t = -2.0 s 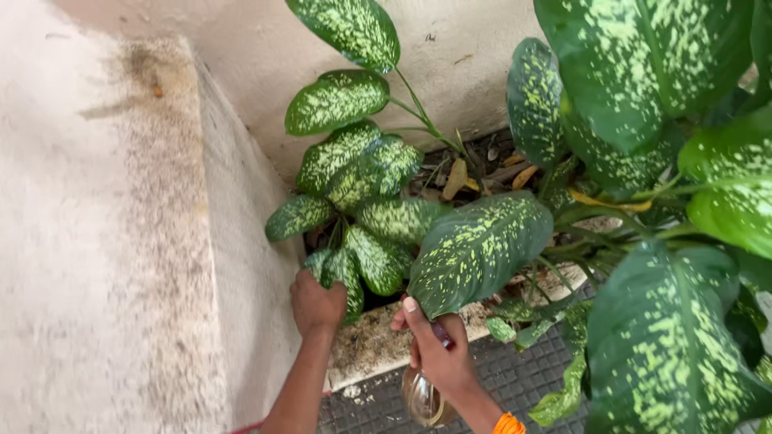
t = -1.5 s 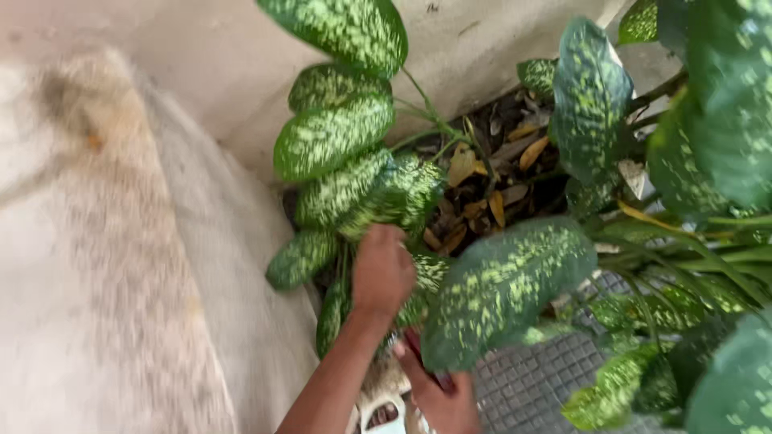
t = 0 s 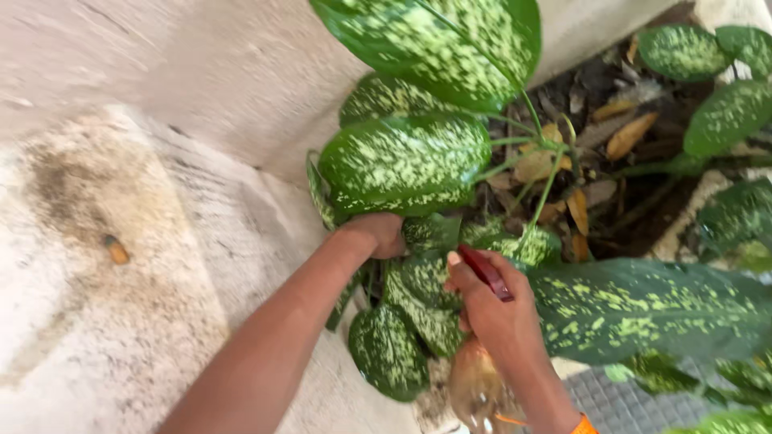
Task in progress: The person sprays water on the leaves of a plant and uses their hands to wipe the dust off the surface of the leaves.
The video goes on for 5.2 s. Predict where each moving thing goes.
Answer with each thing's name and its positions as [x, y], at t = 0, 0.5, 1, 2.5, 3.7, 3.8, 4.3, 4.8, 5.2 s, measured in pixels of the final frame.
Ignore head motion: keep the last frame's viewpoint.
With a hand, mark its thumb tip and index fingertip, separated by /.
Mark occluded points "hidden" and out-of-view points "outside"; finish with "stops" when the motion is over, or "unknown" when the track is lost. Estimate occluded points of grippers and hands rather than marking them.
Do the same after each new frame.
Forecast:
clear spray bottle with red top: [481, 356] [461, 345] [453, 319] [437, 301] [439, 306] [439, 311] [434, 298] [441, 309] [447, 315]
left hand: [402, 249]/[399, 229] [413, 223]/[404, 205] [386, 163]/[397, 170] [389, 176]/[386, 155] [390, 148]/[389, 134] [391, 145]/[389, 132] [391, 143]/[387, 133] [393, 145]/[389, 139] [395, 143]/[391, 140]
right hand: [452, 259]/[452, 263] [425, 278]/[430, 281] [427, 245]/[437, 257] [404, 243]/[406, 261] [410, 244]/[416, 271] [409, 246]/[414, 270] [412, 236]/[416, 263] [421, 247]/[420, 270] [417, 253]/[422, 269]

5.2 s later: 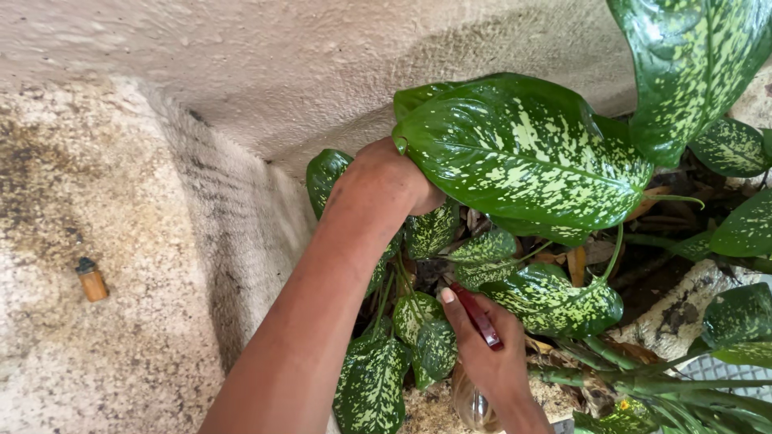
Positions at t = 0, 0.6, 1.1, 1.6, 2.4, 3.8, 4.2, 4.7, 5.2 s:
clear spray bottle with red top: [475, 364] [490, 363] [484, 355] [502, 365] [501, 378] [612, 285] [597, 314] [596, 354] [607, 381]
left hand: [448, 178]/[438, 172] [448, 179]/[436, 178] [449, 180]/[435, 182] [444, 181]/[427, 186] [478, 127]/[463, 168] [471, 213]/[474, 181] [476, 201]/[461, 167] [467, 180]/[463, 176] [461, 180]/[443, 184]
right hand: [450, 294]/[448, 308] [479, 293]/[470, 306] [471, 292]/[466, 312] [474, 319]/[487, 322] [467, 355]/[458, 354] [573, 184]/[567, 207] [535, 228]/[539, 276] [552, 304]/[559, 313] [569, 326]/[580, 315]

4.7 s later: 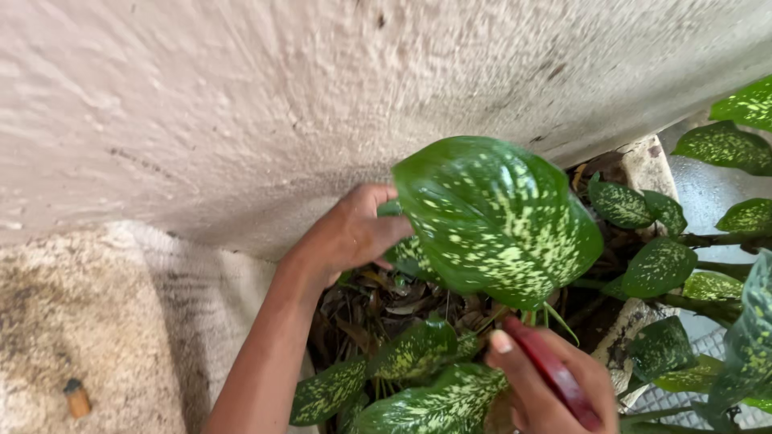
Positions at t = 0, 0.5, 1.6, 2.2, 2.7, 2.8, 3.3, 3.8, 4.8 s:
clear spray bottle with red top: [540, 386] [548, 411] outside outside hidden hidden hidden hidden hidden
left hand: [428, 224]/[426, 215] [424, 222]/[408, 221] [388, 201]/[359, 170] outside outside outside unknown
right hand: [504, 339]/[510, 345] [517, 360]/[528, 348] outside outside unknown

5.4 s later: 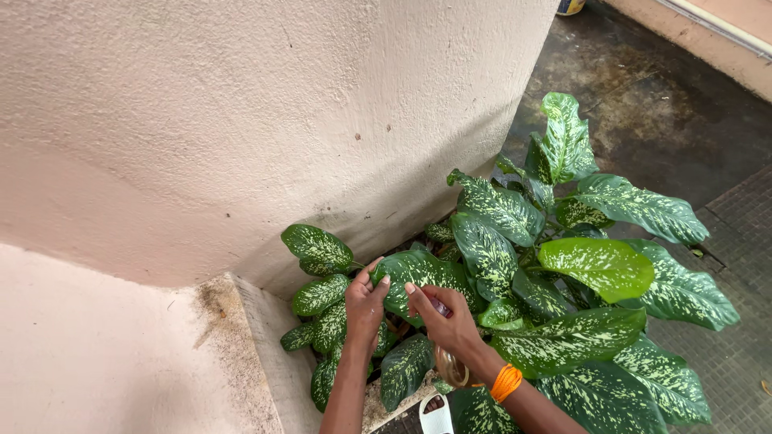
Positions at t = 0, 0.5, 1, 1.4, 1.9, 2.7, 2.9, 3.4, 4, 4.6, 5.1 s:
clear spray bottle with red top: [449, 350] [450, 354] [452, 360] [449, 355] [449, 348] [463, 357] [460, 359] [459, 366] [460, 372] [460, 374] [467, 370]
left hand: [388, 277]/[385, 258] [354, 264]/[375, 257] [353, 268]/[366, 281] [398, 285]/[389, 274] [401, 280]/[397, 267] [391, 274]/[393, 276] [380, 268]/[394, 272] [368, 265]/[386, 265] [371, 278]/[381, 285] [369, 286]/[382, 285] [391, 287]/[397, 292]
right hand: [411, 288]/[417, 317] [412, 297]/[416, 323] [417, 305]/[418, 322] [414, 299]/[420, 324] [421, 286]/[422, 314] [439, 296]/[439, 323] [429, 303]/[430, 324] [424, 313]/[432, 336] [422, 322]/[428, 341] [419, 328]/[431, 349] [433, 320]/[443, 343]

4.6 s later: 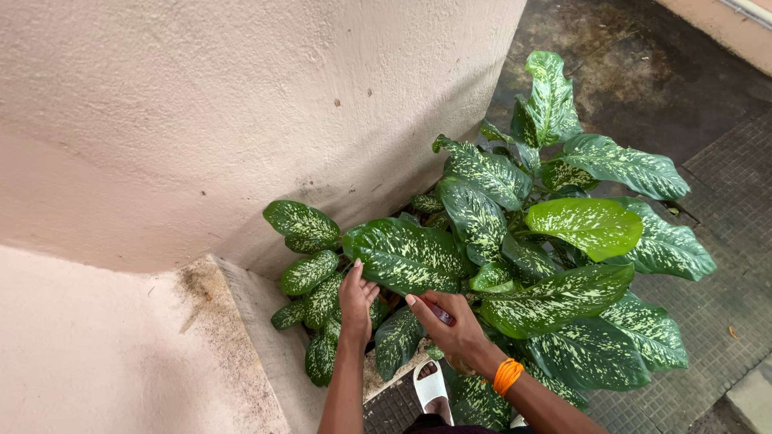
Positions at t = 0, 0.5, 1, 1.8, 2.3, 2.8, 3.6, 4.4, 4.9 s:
clear spray bottle with red top: [454, 342] [460, 338] [471, 340] [470, 336] [468, 334] [464, 339] [464, 335] [463, 347] [474, 308]
left hand: [357, 263]/[370, 261] [379, 262]/[386, 268] [393, 264]/[392, 266] [375, 257]/[372, 256] [384, 263]/[383, 260] [375, 258]/[376, 257] [380, 269]/[386, 275] [375, 268]/[388, 276] [391, 282]/[393, 283]
right hand: [410, 300]/[424, 321] [424, 291]/[435, 314] [436, 295]/[441, 314] [440, 293]/[440, 310] [436, 281]/[440, 310] [437, 289]/[438, 312] [432, 282]/[439, 306] [426, 304]/[432, 325] [444, 259]/[448, 282]

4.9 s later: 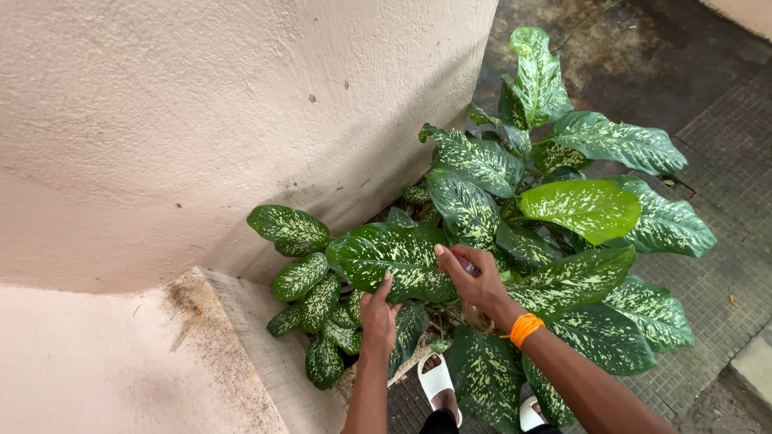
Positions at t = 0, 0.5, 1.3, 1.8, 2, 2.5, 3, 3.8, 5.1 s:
clear spray bottle with red top: [474, 299] [461, 298] [484, 313] [478, 320] [486, 308] [484, 309] [500, 324] [522, 317] [527, 324]
left hand: [388, 276]/[391, 276] [403, 281]/[400, 284] [394, 280]/[399, 290] [368, 277]/[392, 281] [369, 277]/[385, 283] [384, 275]/[398, 280] [391, 270]/[404, 274] [403, 273]/[415, 281] [427, 270]/[421, 283]
right hand: [441, 249]/[447, 273] [420, 254]/[429, 272] [439, 282]/[447, 295] [434, 288]/[440, 302] [448, 265]/[454, 284] [450, 267]/[451, 283] [454, 293]/[459, 301] [473, 292]/[482, 306] [482, 277]/[489, 303]

